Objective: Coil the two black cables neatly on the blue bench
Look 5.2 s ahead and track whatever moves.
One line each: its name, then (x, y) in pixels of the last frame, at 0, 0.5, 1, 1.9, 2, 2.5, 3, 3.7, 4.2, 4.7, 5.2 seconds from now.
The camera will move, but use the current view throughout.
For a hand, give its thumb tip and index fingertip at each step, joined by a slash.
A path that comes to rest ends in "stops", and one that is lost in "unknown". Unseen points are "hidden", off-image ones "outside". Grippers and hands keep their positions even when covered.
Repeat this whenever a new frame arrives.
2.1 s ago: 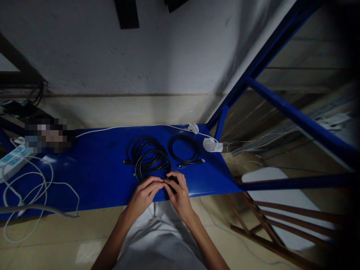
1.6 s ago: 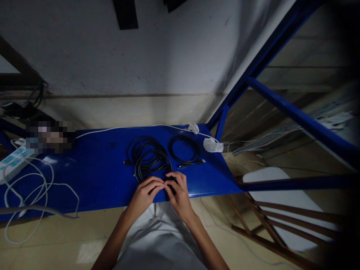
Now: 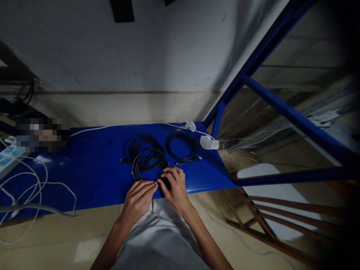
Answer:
left hand: (150, 191)/(160, 185) (110, 146)/(109, 145) (106, 147)/(105, 146) (115, 149)/(115, 148) (114, 148)/(114, 148) (105, 147)/(105, 150) (97, 148)/(100, 150) (102, 151)/(101, 150) (110, 151)/(108, 151) (100, 145)/(100, 145) (139, 147)/(139, 146)
right hand: (160, 180)/(161, 176) (150, 155)/(150, 146) (151, 151)/(150, 148) stops

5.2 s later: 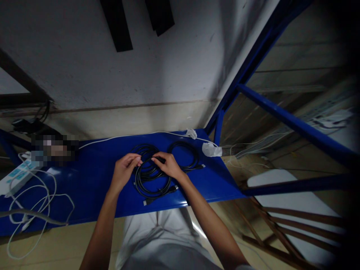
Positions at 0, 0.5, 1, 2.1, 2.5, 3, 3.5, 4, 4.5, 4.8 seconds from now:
left hand: (140, 158)/(140, 157) (150, 156)/(150, 155) (152, 156)/(152, 154) (153, 160)/(155, 153) (153, 159)/(157, 153) (154, 158)/(155, 153) (155, 158)/(156, 156) stops

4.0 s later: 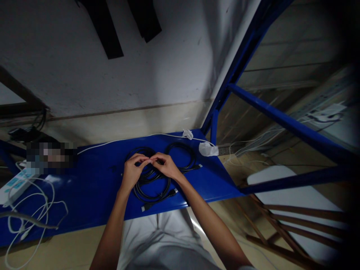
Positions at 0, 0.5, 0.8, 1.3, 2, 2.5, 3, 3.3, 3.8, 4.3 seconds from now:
coiled black cable: (152, 181) (152, 182) (152, 182) (152, 182) (151, 182) (152, 183) (152, 183) (152, 182) (150, 184) (145, 165)
left hand: (150, 160)/(149, 159) (151, 160)/(149, 161) (149, 160)/(150, 159) (147, 162)/(149, 159) (146, 161)/(147, 163) (146, 161)/(147, 163) (148, 161)/(148, 160) (147, 165)/(149, 163) (145, 161)/(145, 162) (138, 145)/(137, 146)
right hand: (151, 162)/(149, 161) (147, 165)/(150, 161) (148, 164)/(151, 160) (148, 163)/(151, 158) (148, 164)/(148, 160) (148, 165)/(145, 164) (148, 164)/(146, 163) (149, 163)/(146, 163) (146, 162)/(143, 163) (138, 146)/(137, 149)

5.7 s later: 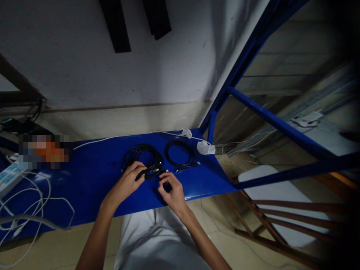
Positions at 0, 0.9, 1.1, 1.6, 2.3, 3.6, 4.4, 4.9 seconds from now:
left hand: (144, 174)/(149, 169) (148, 172)/(153, 169) (149, 174)/(154, 168) (149, 176)/(151, 172) (151, 176)/(150, 172) (149, 173)/(150, 170) (150, 176)/(151, 177) (150, 175)/(151, 175)
right hand: (160, 183)/(160, 184) (150, 172)/(150, 174) (150, 176)/(150, 177) (153, 180)/(151, 178) (152, 183)/(147, 180) (155, 177)/(152, 177) (151, 172)/(151, 174) (151, 173)/(150, 175)

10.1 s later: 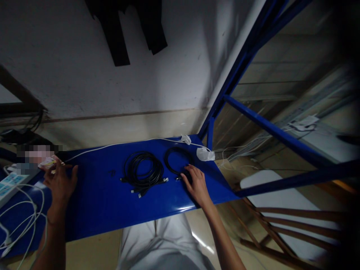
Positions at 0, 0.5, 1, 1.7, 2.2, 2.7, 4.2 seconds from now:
coiled black cable: (147, 170) (147, 170) (147, 170) (147, 170) (156, 168) (159, 165) (159, 165)
coiled black cable: (179, 162) (179, 162) (180, 163) (187, 160) (178, 159) (151, 174) (155, 168)
coiled black cable: (139, 167) (139, 167) (139, 167) (142, 168) (152, 165) (155, 162) (155, 162)
right hand: (183, 174)/(183, 168) (183, 175)/(183, 169) (177, 183)/(179, 172) (175, 172)/(182, 170) (169, 179)/(168, 176) (147, 199)/(149, 194) (163, 190)/(151, 182)

